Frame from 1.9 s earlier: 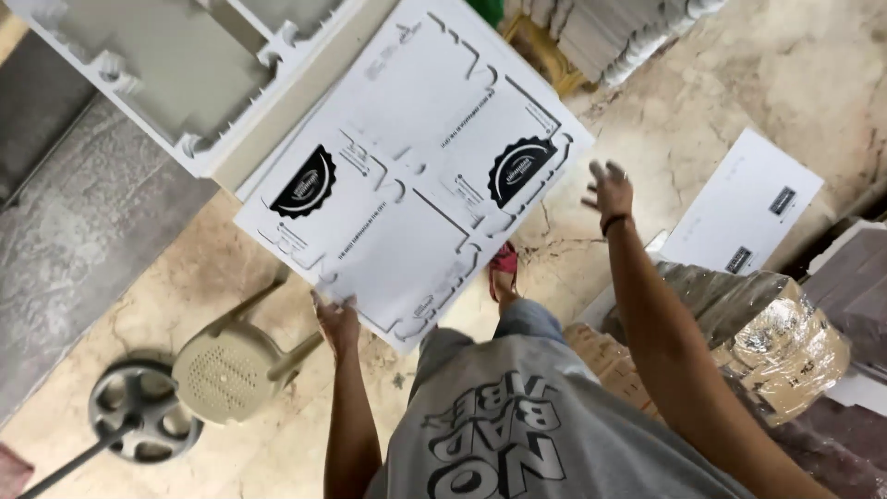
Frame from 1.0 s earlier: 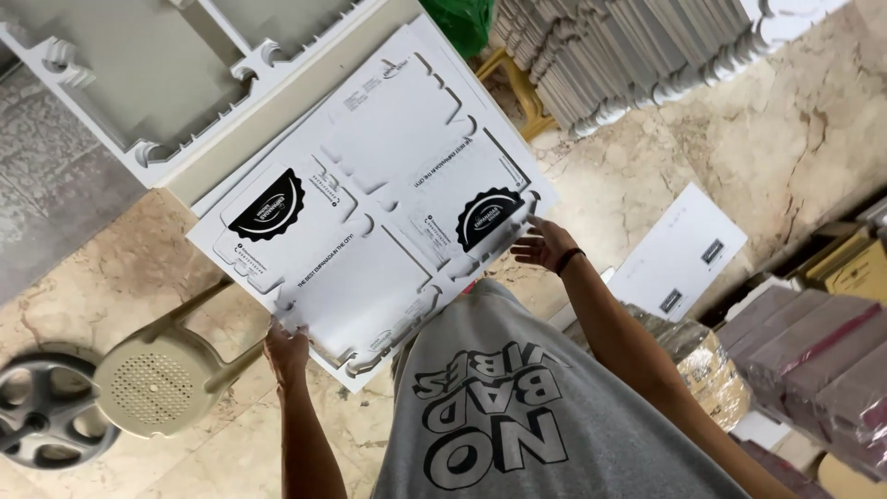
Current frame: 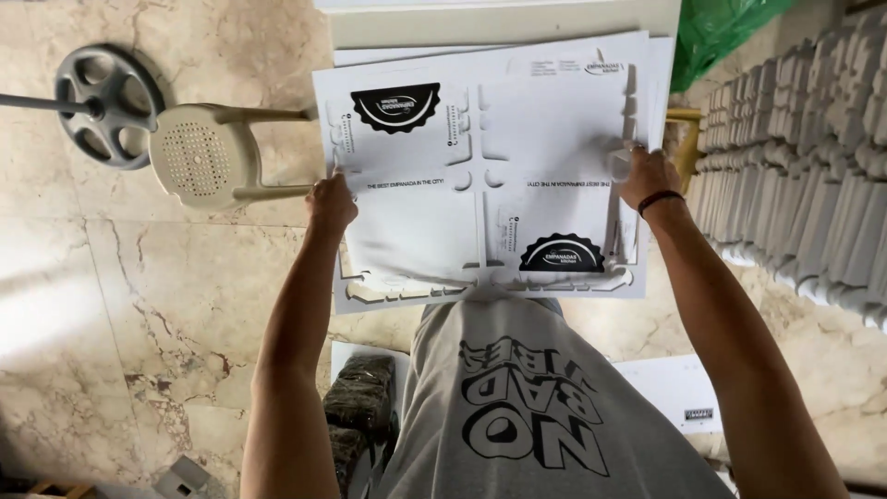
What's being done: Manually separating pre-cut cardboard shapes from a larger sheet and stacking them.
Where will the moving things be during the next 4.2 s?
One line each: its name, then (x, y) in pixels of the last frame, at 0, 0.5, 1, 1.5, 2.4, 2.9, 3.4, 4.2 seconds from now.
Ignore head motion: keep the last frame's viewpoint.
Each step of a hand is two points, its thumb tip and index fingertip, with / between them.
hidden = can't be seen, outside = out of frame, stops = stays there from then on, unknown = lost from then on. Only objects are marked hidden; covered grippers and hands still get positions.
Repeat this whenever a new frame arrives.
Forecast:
white cardboard offcut frame: (480, 173) (480, 177) (486, 179) (512, 187) outside outside outside outside
white die-cut box blank with black logo: (407, 183) (407, 183) (407, 183) (407, 183) (407, 183) (407, 183) (407, 183) (413, 235)
left hand: (346, 207)/(341, 171) (307, 188)/(325, 156) (323, 193)/(328, 164) (367, 211)/(374, 182) outside outside outside (387, 154)/(399, 132)
right hand: (625, 178)/(628, 154) (670, 153)/(661, 129) (672, 180)/(667, 152) (678, 202)/(676, 169) outside outside outside (459, 304)/(474, 308)

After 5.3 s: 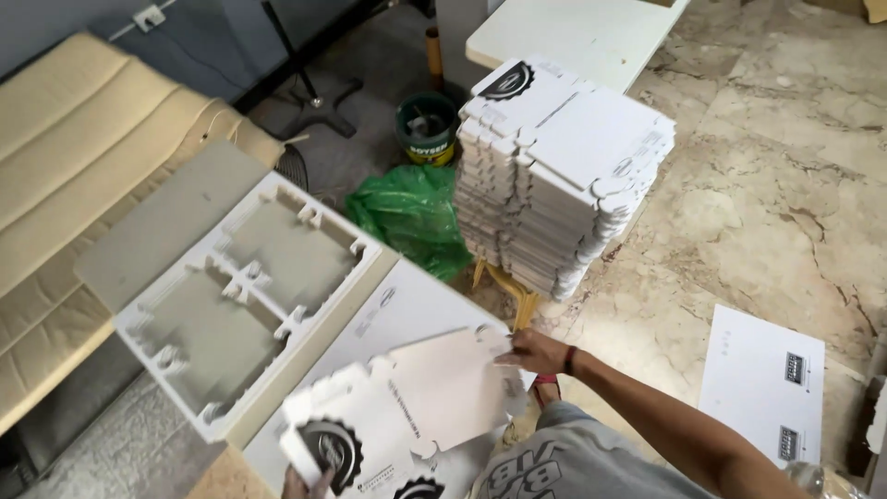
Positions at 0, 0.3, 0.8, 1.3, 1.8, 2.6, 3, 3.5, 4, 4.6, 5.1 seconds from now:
white die-cut box blank with black logo: (402, 413) (516, 203) (566, 119) (570, 117) (563, 110) hidden hidden hidden hidden (540, 141) (540, 141)
pre-cut white sheet with two logos: (381, 340) (381, 340) (381, 340) (381, 340) (381, 340) (395, 397) (395, 397) (391, 399) (381, 398) (375, 398) (376, 390)
right hand: (503, 362)/(520, 361) (620, 225)/(616, 232) (672, 125)/(676, 154) (661, 107)/(650, 107) (664, 117)/(657, 117) (524, 336)/(528, 334) (524, 344)/(526, 342) unknown

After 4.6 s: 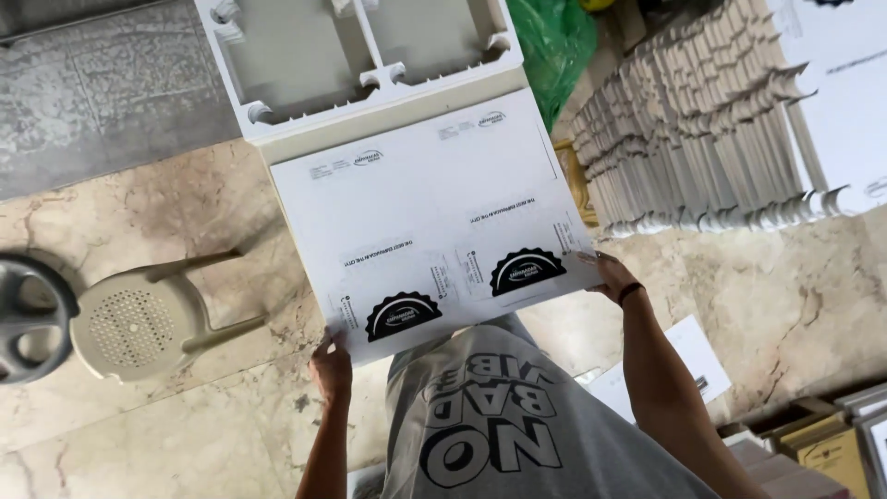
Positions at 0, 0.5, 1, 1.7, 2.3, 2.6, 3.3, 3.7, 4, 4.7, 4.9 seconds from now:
pre-cut white sheet with two logos: (437, 226) (454, 219) (444, 223) (467, 211) (479, 200) (480, 189) (481, 199) (459, 228) (451, 236) (467, 236) (466, 236)
left hand: (339, 338)/(330, 331) (340, 337)/(327, 331) (352, 330)/(337, 328) (563, 254)/(542, 195) (548, 220)/(523, 170) (541, 220)/(516, 176) (550, 218)/(523, 172) (484, 286)/(487, 239) (490, 285)/(479, 225) (439, 320)/(461, 268) (444, 309)/(463, 263)
right hand: (581, 260)/(588, 250) (575, 260)/(572, 264) (572, 282)/(581, 300) (559, 283)/(565, 291) (574, 203)/(567, 229) (587, 198)/(583, 223) (585, 268)/(579, 281) (538, 312)/(528, 327) (483, 314)/(469, 347) (467, 334)/(477, 347) (460, 327)/(470, 344)

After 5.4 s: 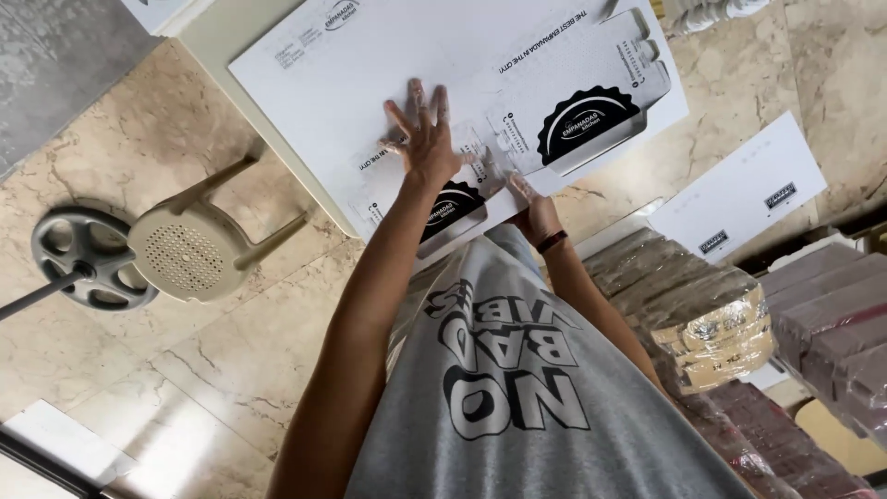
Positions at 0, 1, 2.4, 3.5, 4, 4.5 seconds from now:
pre-cut white sheet with two logos: (457, 94) (469, 85) (446, 63) (422, 87) (422, 129) (448, 79)
left hand: (475, 160)/(438, 86) (382, 213)/(398, 153) (368, 211)/(384, 221) (333, 200)/(359, 194) (376, 249)/(381, 225) (427, 118)/(373, 86)
right hand: (516, 180)/(506, 175) (409, 251)/(409, 250) (396, 214)/(414, 216) (367, 191)/(385, 189) (481, 167)/(502, 181) (469, 120)/(482, 148)

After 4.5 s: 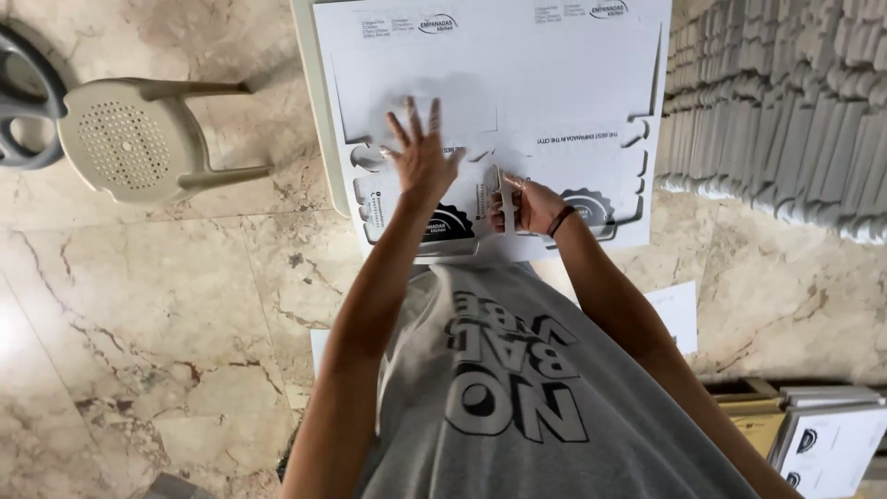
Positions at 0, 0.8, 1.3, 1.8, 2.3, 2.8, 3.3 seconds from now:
pre-cut white sheet with two logos: (496, 132) (500, 120) (495, 130) (496, 122) (506, 109) (498, 154) (487, 160)
left hand: (463, 152)/(433, 102) (477, 144)/(463, 143) (498, 148)/(497, 168) (514, 142)/(533, 159) (528, 172)/(522, 179) (522, 229)/(511, 222) (525, 77)/(518, 30)
right hand: (497, 172)/(494, 200) (521, 164)/(508, 190) (526, 142)/(535, 168) (515, 142)/(530, 165) (516, 133)/(539, 164) (650, 251)/(668, 267) (506, 257)/(496, 251)

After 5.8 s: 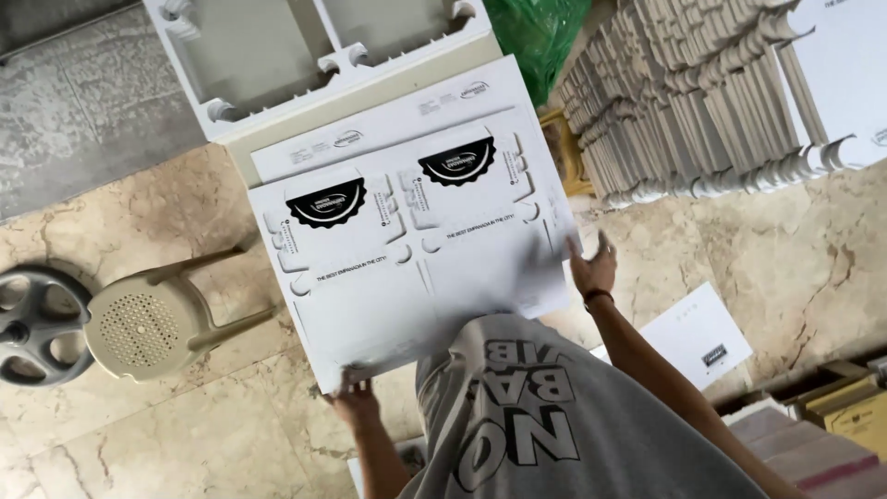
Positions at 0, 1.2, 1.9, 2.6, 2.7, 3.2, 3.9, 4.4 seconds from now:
pre-cut white sheet with two logos: (413, 247) (399, 226) (414, 221) (406, 234) (405, 230) (412, 228) (416, 225) (410, 229)
left hand: (339, 379)/(329, 375) (542, 248)/(513, 198) (529, 252)/(521, 214) (462, 295)/(476, 247) (447, 263)/(480, 245) (455, 273)/(481, 240) (443, 262)/(488, 239) (455, 261)/(490, 233)
right hand: (557, 248)/(583, 236) (554, 259)/(557, 250) (563, 262)/(571, 266) (482, 296)/(477, 323) (481, 301)/(477, 320) (477, 289)/(460, 320) (458, 293)/(458, 304) (463, 292)/(460, 286)

